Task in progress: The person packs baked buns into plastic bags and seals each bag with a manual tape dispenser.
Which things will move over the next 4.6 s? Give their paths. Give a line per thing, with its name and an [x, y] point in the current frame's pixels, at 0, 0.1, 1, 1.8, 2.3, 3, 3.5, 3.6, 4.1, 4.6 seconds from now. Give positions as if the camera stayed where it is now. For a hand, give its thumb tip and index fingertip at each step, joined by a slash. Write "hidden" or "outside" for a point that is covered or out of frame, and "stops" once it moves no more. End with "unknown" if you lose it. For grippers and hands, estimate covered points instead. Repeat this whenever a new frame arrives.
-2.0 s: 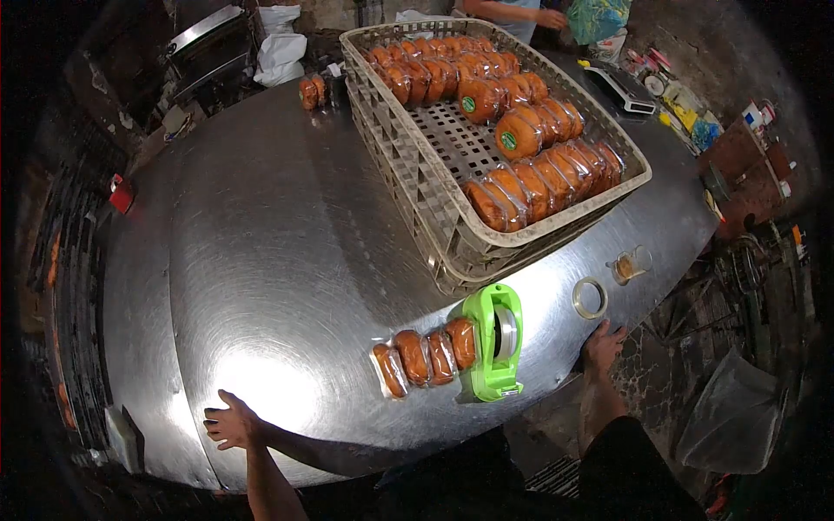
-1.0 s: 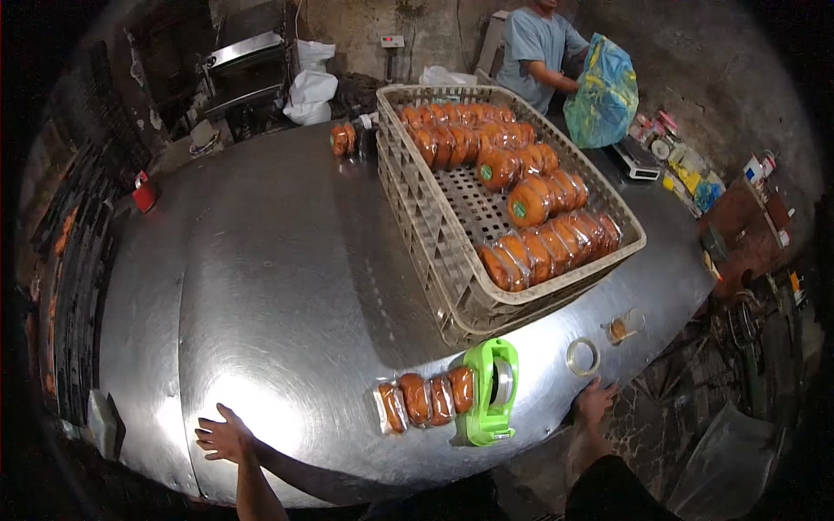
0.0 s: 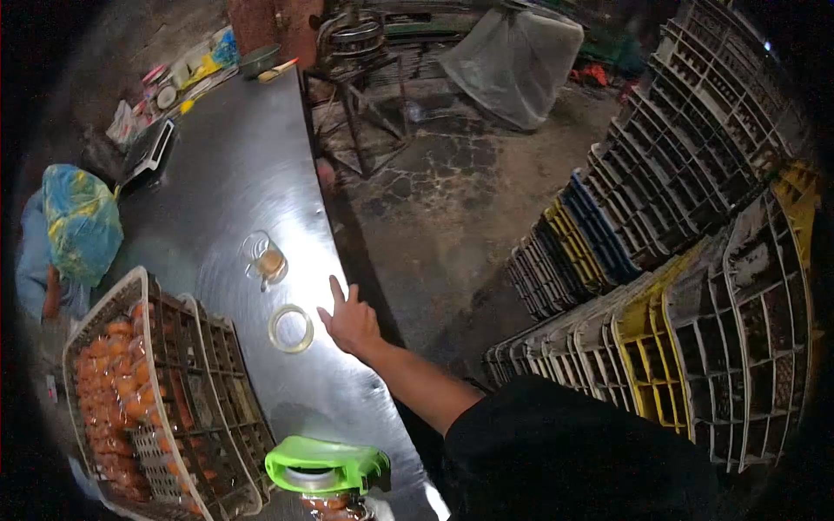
bagged bun: hidden hidden outside outside outside outside [388, 464] [380, 458] [388, 520] outside

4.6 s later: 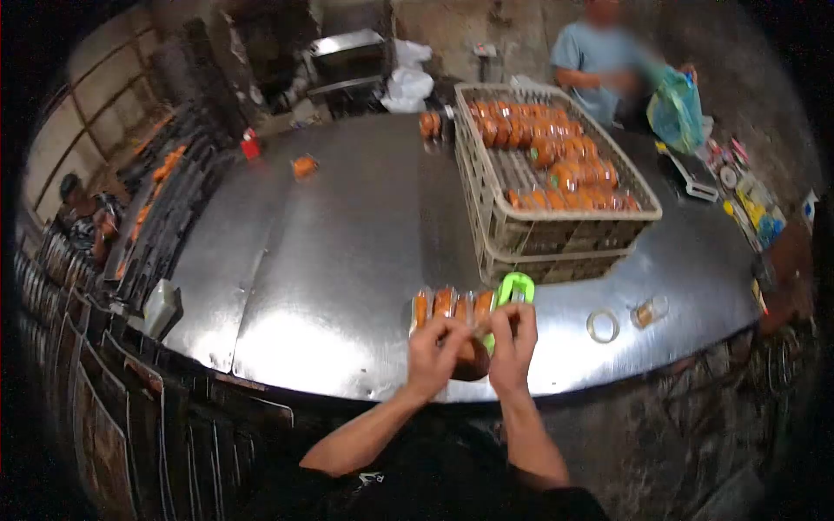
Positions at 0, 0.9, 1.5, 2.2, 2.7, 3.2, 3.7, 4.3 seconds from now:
bagged bun: [469, 361] [391, 379] [424, 329] [416, 364] [394, 362] [400, 298] stops
bagged bun: hidden [366, 187] [366, 187] [366, 187] [366, 187] [366, 187] [371, 179] [382, 281]
left hand: [460, 329]/[460, 330] [381, 341]/[365, 302] [402, 304]/[386, 315] [409, 335]/[393, 330] [380, 323]/[361, 315] [388, 291]/[398, 292] [385, 183]/[356, 174] [363, 251]/[377, 256]
right hand: [500, 315]/[504, 318] [393, 354]/[393, 343] [449, 304]/[459, 294] [485, 366]/[485, 374] [384, 337]/[389, 333] [416, 281]/[419, 273] [490, 305]/[490, 306] [382, 276]/[398, 256]

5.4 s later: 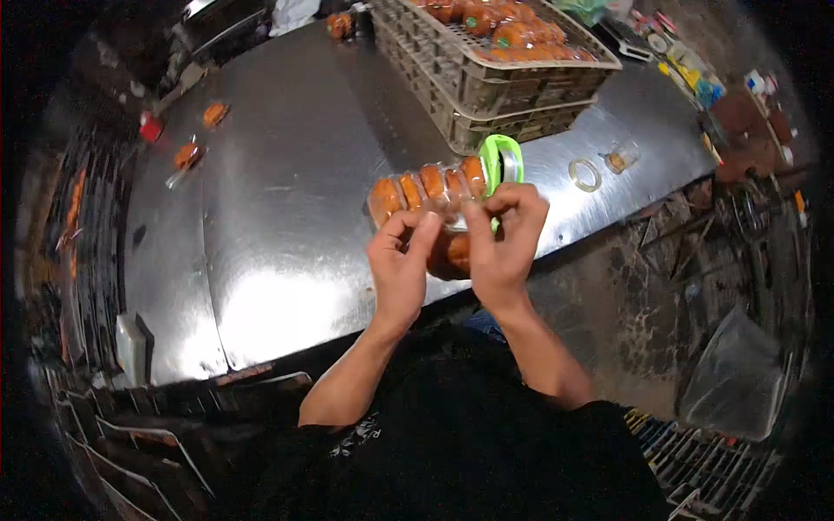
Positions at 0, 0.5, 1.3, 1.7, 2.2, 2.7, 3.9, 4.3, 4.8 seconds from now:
bagged bun: [450, 254] [380, 276] [418, 230] [426, 249] [397, 246] [369, 224] [362, 209] stops
bagged bun: hidden [166, 196] [166, 196] [166, 196] [166, 196] [166, 196] [166, 196] [173, 190] [275, 170]
left hand: [428, 217]/[435, 221] [348, 245]/[335, 234] [397, 201]/[377, 208] [404, 213]/[388, 218] [351, 225]/[335, 230] [328, 209]/[318, 202] [169, 245]/[154, 280] [184, 181]/[159, 202] [240, 150]/[284, 161]
right hand: [472, 208]/[484, 201] [365, 252]/[357, 236] [518, 200]/[521, 207] [508, 225]/[509, 237] [380, 227]/[377, 221] [365, 208]/[363, 197] [422, 160]/[424, 163] [378, 159]/[382, 160] [283, 171]/[277, 130]

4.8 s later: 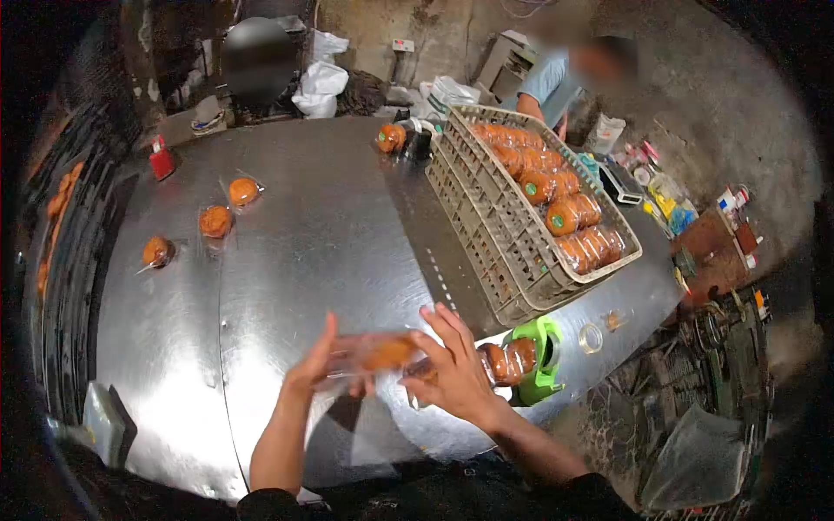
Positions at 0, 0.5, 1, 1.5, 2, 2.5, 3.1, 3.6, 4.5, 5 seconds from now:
bagged bun: [384, 352] [530, 385] [633, 392] [633, 404] [577, 428] [484, 454] [510, 433] [597, 376] [554, 388] [503, 420]
left hand: [334, 310]/[375, 329] [465, 384]/[464, 360] [603, 378]/[599, 373] [587, 379]/[581, 375] [537, 404]/[536, 405] [434, 415]/[438, 412] [488, 411]/[453, 385] [567, 373]/[565, 372] [506, 376]/[499, 386] [456, 403]/[444, 411]
right hand: [413, 369]/[422, 331] [521, 390]/[530, 358] [615, 369]/[608, 370] [633, 365]/[626, 365] [559, 389]/[562, 381] [467, 440]/[476, 417] [503, 413]/[502, 402] [577, 367]/[582, 362] [556, 368]/[563, 371] [568, 359]/[564, 371]

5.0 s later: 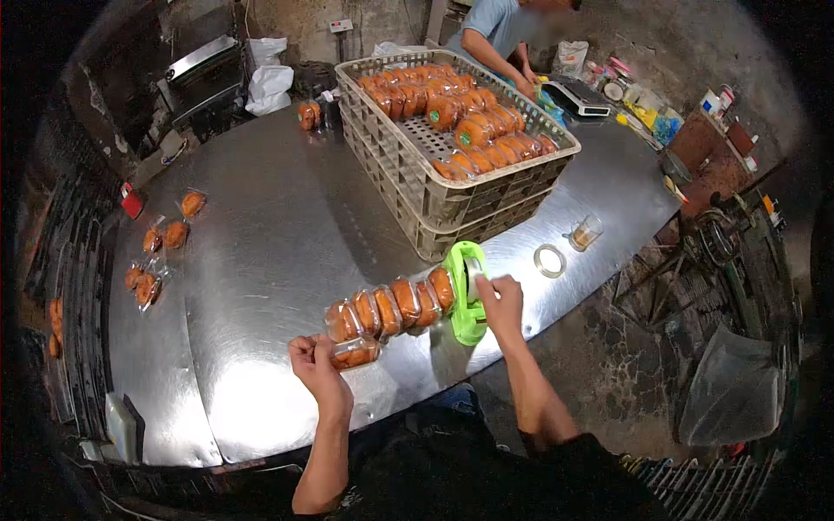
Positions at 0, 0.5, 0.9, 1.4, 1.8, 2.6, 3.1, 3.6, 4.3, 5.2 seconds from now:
bagged bun: [354, 353] [348, 364] [341, 377] [349, 363] [384, 358] [371, 361] [352, 395] [329, 361] [347, 318] [442, 141]
row of bagged buns: [397, 306] [397, 306] [397, 306] [397, 306] [397, 306] [397, 306] [397, 306] [397, 306] [394, 304] [460, 145]
left hand: [322, 339]/[310, 347] [334, 339]/[322, 349] [312, 357]/[290, 363] [328, 344]/[308, 348] [357, 332]/[335, 333] [350, 336]/[334, 339] [336, 362]/[316, 355] [322, 351]/[318, 325] [362, 334]/[342, 295] [453, 154]/[433, 128]
right hand: [480, 284]/[484, 299] [354, 358]/[360, 350] [341, 351]/[342, 356] [344, 370]/[348, 352] [479, 313]/[491, 314] [366, 354]/[371, 346] [341, 397]/[363, 374] [380, 366]/[374, 338] [380, 324]/[356, 293] [469, 144]/[447, 124]

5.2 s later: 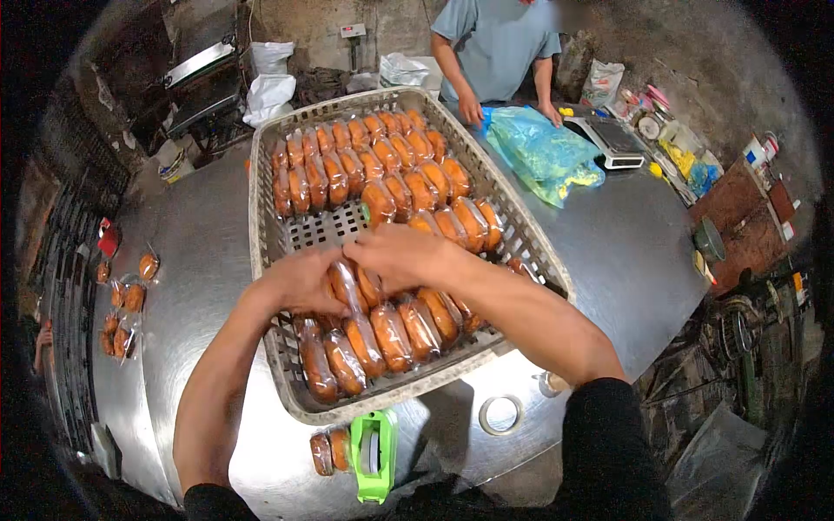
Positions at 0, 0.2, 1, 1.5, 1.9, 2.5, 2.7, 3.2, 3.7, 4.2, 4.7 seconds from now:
bagged bun: [134, 297] [134, 297] [134, 297] [134, 297] [134, 297] [167, 312] [184, 312] stops
bagged bun: [123, 341] [123, 341] [123, 341] [123, 341] [123, 341] [123, 341] [123, 341] [149, 395] [241, 428] [318, 494] outside
bagged bun: [111, 323] [111, 323] [111, 323] [111, 323] [116, 301] [192, 348] [213, 342] stops
bagged bun: [108, 343] [108, 343] [108, 343] [108, 343] [111, 322] [220, 365] [276, 379] stops
left hand: [346, 320]/[339, 257] [340, 321]/[332, 251] [128, 417]/[118, 423] [96, 342]/[90, 352] [129, 301]/[121, 296] [165, 365]/[156, 335] [191, 396]/[168, 369] [154, 408]/[138, 406] [199, 486]/[205, 484] [267, 517]/[277, 503] outside
right hand: [387, 286]/[358, 252] [392, 290]/[359, 251] [272, 387]/[291, 362] [327, 367]/[368, 349] [408, 377]/[445, 355] [265, 402]/[274, 394] [257, 465]/[255, 459] outside/[232, 508] outside outside/[325, 514] outside

